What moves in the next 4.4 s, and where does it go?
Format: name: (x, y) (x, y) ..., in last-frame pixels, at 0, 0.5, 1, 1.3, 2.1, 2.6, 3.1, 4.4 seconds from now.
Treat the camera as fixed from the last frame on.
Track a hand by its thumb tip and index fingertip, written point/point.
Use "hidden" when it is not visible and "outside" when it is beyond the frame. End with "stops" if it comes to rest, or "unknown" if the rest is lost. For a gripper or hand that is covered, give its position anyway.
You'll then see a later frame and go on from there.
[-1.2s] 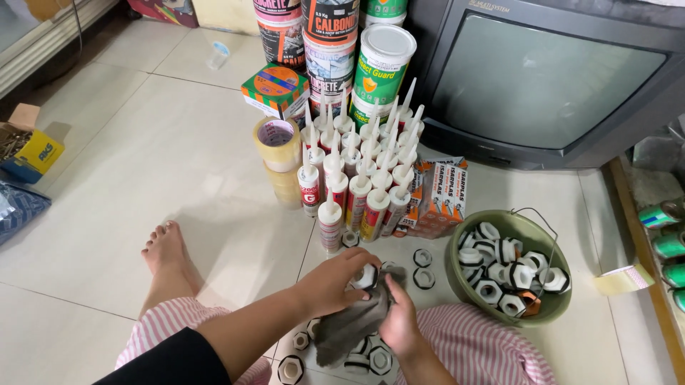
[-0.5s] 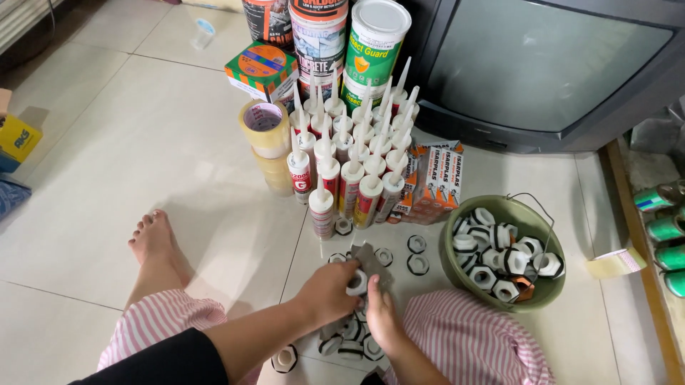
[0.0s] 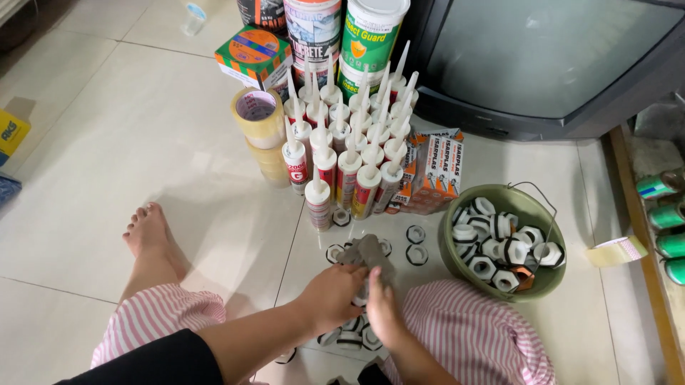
grey cloth: (371, 260) (362, 296) (447, 250) (393, 254) (378, 277) (364, 292) (356, 320) (357, 282)
white plastic fitting with black ring: hidden hidden hidden hidden (360, 273) (342, 281) (357, 269) (343, 234)
left hand: (359, 308)/(367, 275) (368, 275)/(376, 240) (365, 283)/(364, 251) (355, 285)/(353, 257) (358, 282)/(356, 245) (341, 255)/(337, 296) (372, 286)/(360, 232) (352, 252)/(352, 218)
right hand: (378, 266)/(377, 278) (387, 254)/(359, 250) (511, 242)/(474, 243) (385, 253)/(405, 241) (365, 263)/(364, 259) (352, 291)/(353, 274) (369, 267)/(353, 266) (387, 255)/(366, 256)

